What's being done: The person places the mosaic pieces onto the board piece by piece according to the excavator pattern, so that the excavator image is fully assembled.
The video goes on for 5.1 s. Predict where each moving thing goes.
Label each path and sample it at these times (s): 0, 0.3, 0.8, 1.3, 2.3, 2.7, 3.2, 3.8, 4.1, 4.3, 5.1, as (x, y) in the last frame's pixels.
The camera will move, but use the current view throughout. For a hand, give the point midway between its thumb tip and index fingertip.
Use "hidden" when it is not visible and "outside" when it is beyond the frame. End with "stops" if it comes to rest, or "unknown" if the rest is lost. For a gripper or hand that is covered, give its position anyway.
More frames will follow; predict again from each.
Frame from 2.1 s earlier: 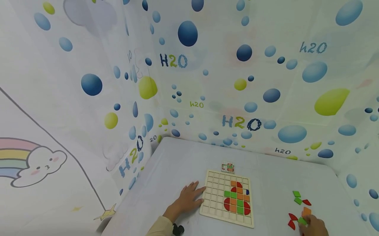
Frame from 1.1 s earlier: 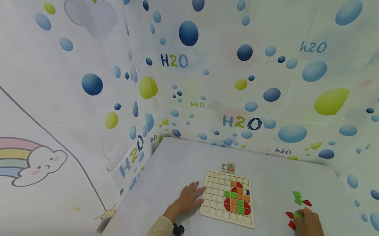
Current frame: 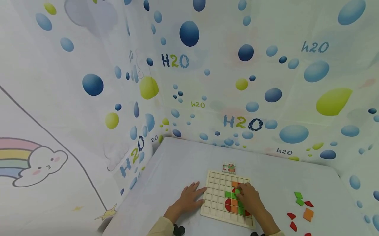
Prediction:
green square tile: (237, 192) (228, 190) stops
right hand: (232, 191) (222, 191) (222, 192) (222, 191) (223, 189) (223, 188) (237, 183) (229, 186) (226, 187) (228, 187) (230, 187)

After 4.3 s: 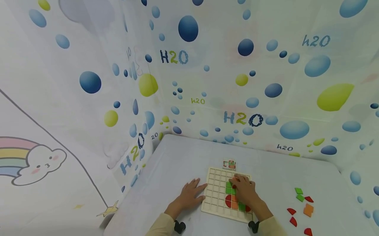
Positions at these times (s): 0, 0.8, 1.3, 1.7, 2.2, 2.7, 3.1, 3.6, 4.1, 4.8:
red quarter-circle tile: (291, 211) (291, 211) (291, 211) (291, 211) (291, 206) (289, 202) (275, 191) (246, 179) (230, 178) (229, 180)
right hand: (229, 183) (231, 183) (254, 182) (283, 205) (285, 210) (284, 204) (270, 192) (240, 180) (226, 181) (224, 182)

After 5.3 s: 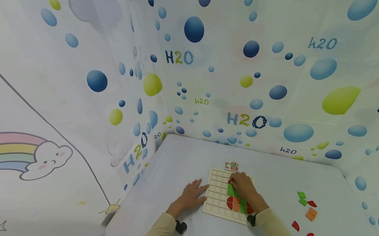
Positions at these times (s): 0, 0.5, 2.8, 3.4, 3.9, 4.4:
orange square tile: (313, 212) (313, 212) (307, 208) (281, 195) (253, 184) (230, 185)
right hand: (225, 182) (226, 182) (303, 211) (276, 195) (248, 184) (224, 184)

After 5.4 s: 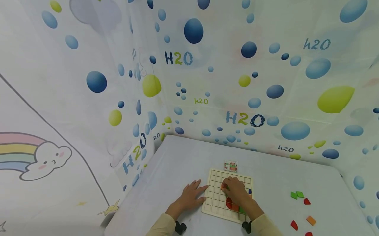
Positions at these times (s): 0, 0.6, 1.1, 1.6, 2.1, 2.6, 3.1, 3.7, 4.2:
orange square tile: (224, 186) (224, 185) (231, 176) (234, 181) (229, 186) (228, 187) (225, 186) stops
right hand: (217, 189) (217, 187) (224, 178) (227, 181) (224, 186) (221, 186) (219, 185) stops

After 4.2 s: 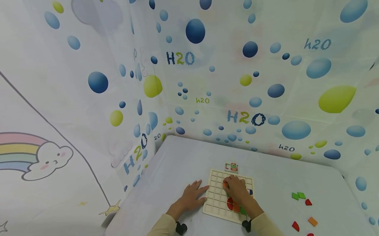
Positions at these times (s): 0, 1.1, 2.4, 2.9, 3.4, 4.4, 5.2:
orange square tile: (313, 222) (313, 222) hidden hidden hidden (231, 181) (221, 183)
right hand: (219, 186) (220, 186) (283, 190) unknown

